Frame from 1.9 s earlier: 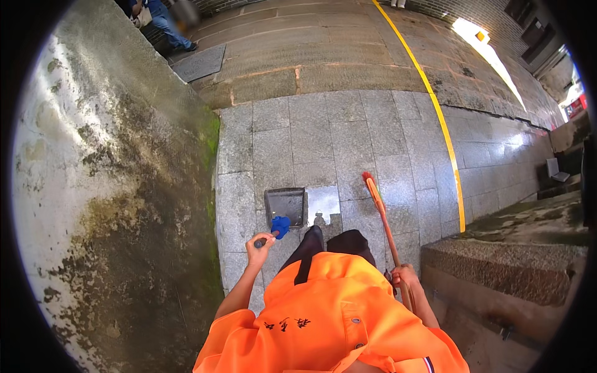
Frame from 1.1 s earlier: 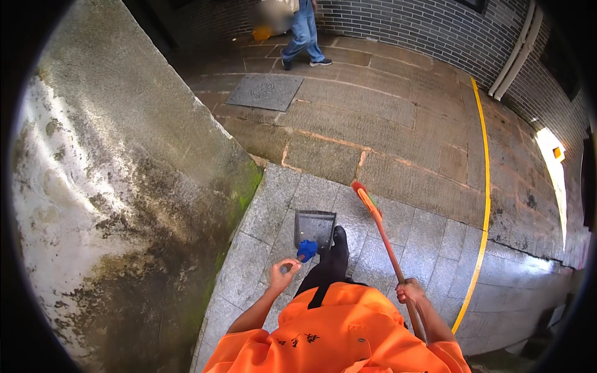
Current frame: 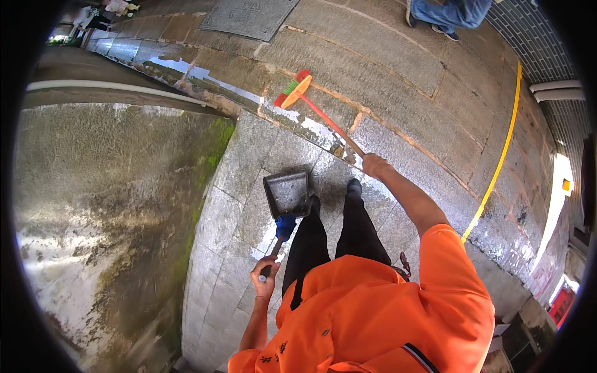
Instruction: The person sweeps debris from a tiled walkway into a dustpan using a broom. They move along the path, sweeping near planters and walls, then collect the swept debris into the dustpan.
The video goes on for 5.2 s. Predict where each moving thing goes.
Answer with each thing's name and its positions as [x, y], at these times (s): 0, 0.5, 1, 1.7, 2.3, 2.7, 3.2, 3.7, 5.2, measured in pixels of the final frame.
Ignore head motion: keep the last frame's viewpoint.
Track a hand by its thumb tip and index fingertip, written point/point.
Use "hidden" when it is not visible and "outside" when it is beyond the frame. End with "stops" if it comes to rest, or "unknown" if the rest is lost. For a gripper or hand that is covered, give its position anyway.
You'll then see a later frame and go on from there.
long-handled red and orange broom: [334, 127] [386, 146] [344, 112] [273, 33] [236, 18] [212, 20] [241, 27] [236, 13] [234, 35]
black long-handled dustpan with blue cloth tied on: [287, 195] [297, 181] [277, 152] [243, 87] [243, 76] [239, 74] [232, 82] [235, 85] [222, 140]
left hand: [278, 264]/[275, 264] [289, 245]/[284, 246] [283, 203]/[280, 204] [263, 118]/[261, 120] [263, 103]/[262, 103] [262, 93]/[260, 94] [256, 89]/[252, 91] [265, 94]/[261, 96] [277, 141]/[284, 138]
right hand: [369, 164]/[369, 163] [429, 183]/[435, 184] [400, 146]/[408, 152] [312, 30]/[320, 32] [265, 10]/[272, 9] [235, 11]/[241, 10] [260, 16]/[263, 15] outside [253, 7]/[248, 3]

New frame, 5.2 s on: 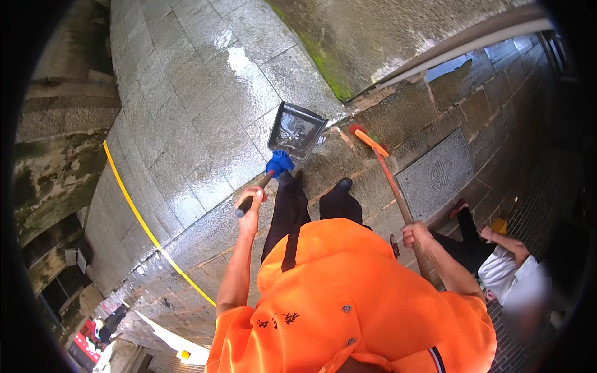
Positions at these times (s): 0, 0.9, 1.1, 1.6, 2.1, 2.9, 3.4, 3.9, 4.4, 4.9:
long-handled red and orange broom: [396, 193] [267, 63] [214, 16] outside outside outside outside hidden hidden hidden
black long-handled dustpan with blue cloth tied on: [296, 133] [142, 60] [114, 56] [101, 45] [97, 22] outside hidden hidden hidden hidden
left hand: [259, 194]/[260, 198] [135, 89]/[139, 93] [114, 62]/[118, 67] [103, 39]/[105, 43] [99, 16]/[102, 18] outside unknown
right hand: [404, 229]/[411, 229] [300, 83]/[301, 84] [224, 22]/[226, 25] [155, 4]/[157, 5] outside outside unknown

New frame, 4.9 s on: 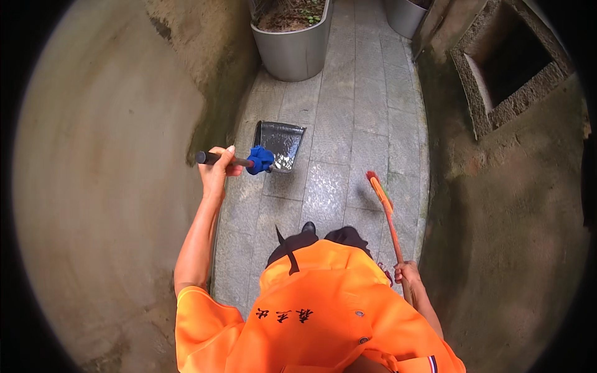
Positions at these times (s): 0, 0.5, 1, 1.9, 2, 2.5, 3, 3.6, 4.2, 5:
long-handled red and orange broom: [395, 238] [391, 130] [385, 62] [376, 20] [373, 17] [373, 6] [358, 7] [357, 7] [356, 4] [361, 8]
black long-handled dustpan with blue cloth tied on: [277, 147] [299, 20] outside outside outside outside outside outside outside outside
left hand: [232, 149]/[231, 159] outside/[250, 4] outside outside outside outside outside outside outside outside
right hand: [397, 267]/[398, 267] [396, 151]/[396, 152] [391, 74]/[393, 75] [396, 25]/[396, 26] [398, 24]/[398, 25] [398, 14]/[402, 15] [384, 5]/[387, 9] [386, 3]/[389, 4] [381, 4]/[386, 4] [385, 7]/[390, 8]

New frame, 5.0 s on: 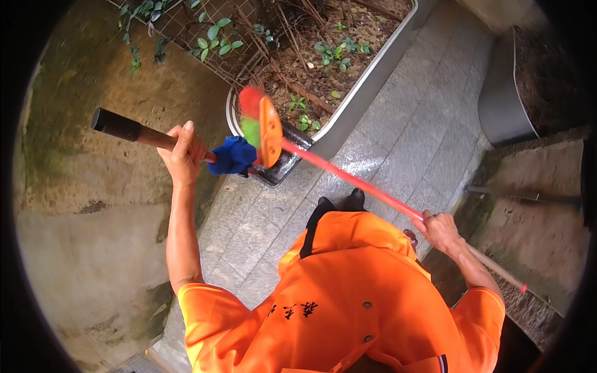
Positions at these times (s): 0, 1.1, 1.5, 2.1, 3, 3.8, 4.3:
long-handled red and orange broom: [368, 188] [401, 152] [383, 187] [391, 158] [380, 152] [379, 128] [414, 103]
black long-handled dustpan with blue cloth tied on: [278, 163] [282, 155] [256, 177] [251, 154] [246, 154] [244, 152] [237, 145]
left hand: [189, 123]/[187, 147] [166, 136]/[166, 161] [175, 144]/[176, 168] [164, 153]/[165, 176] [163, 166]/[165, 187] [182, 184]/[180, 198] [166, 195]/[171, 211]
right hand: [415, 219]/[428, 219] [425, 181]/[438, 184] [426, 208]/[439, 206] [440, 199]/[451, 198] [432, 181]/[442, 183] [441, 150]/[454, 149] [472, 124]/[483, 122]

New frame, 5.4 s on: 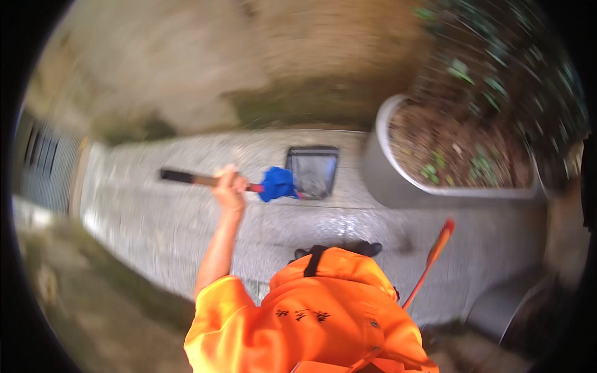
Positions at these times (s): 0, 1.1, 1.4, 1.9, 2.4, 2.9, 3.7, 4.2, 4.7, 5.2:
long-handled red and orange broom: [427, 269] [217, 138] [189, 151] [143, 167] [110, 162] [105, 168] [85, 162] [84, 167] [80, 165] [73, 166]
black long-handled dustpan with blue cloth tied on: [311, 173] [154, 249] [153, 245] [116, 225] [94, 217] [87, 206] [73, 193] [71, 189] stops
left hand: [232, 168]/[231, 181] [140, 263]/[147, 266] [139, 260]/[144, 261] [110, 242]/[114, 242] [91, 229]/[93, 229] [83, 218]/[84, 218] [70, 201]/[72, 202] [67, 198]/[68, 198] [65, 197]/[66, 198] [63, 194]/[65, 195]
right hand: [390, 310]/[391, 316] [232, 152]/[234, 149] [200, 155]/[200, 153] [149, 165]/[148, 165] [114, 161]/[113, 160] [106, 166]/[105, 167] [86, 162]/[85, 161] [83, 168]/[84, 169] [79, 166]/[79, 166] [72, 167]/[72, 166]

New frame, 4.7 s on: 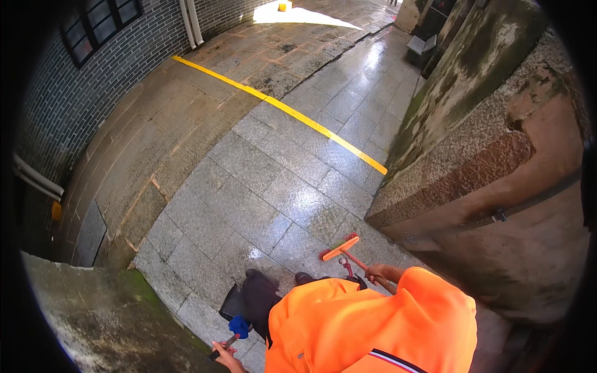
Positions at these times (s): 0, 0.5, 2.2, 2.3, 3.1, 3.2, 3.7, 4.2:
long-handled red and orange broom: [359, 264] [263, 205] [69, 202] [67, 205] [49, 253] [50, 259] [56, 285] [63, 292]
black long-handled dustpan with blue cloth tied on: [235, 306] [161, 236] [68, 241] [67, 243] [62, 279] [63, 281] [65, 287] [68, 293]
left hand: [212, 341]/[222, 344] [144, 265]/[152, 270] [70, 251]/[72, 249] [69, 252]/[71, 251] [62, 275]/[62, 272] [62, 276]/[63, 274] [63, 281]/[64, 278] [68, 289]/[68, 287]
right hand: [365, 276]/[367, 275] [273, 219]/[274, 217] [75, 182]/[76, 181] [73, 185]/[74, 184] [46, 239]/[46, 238] [46, 245]/[46, 244] [53, 279]/[53, 277] [61, 286]/[61, 285]

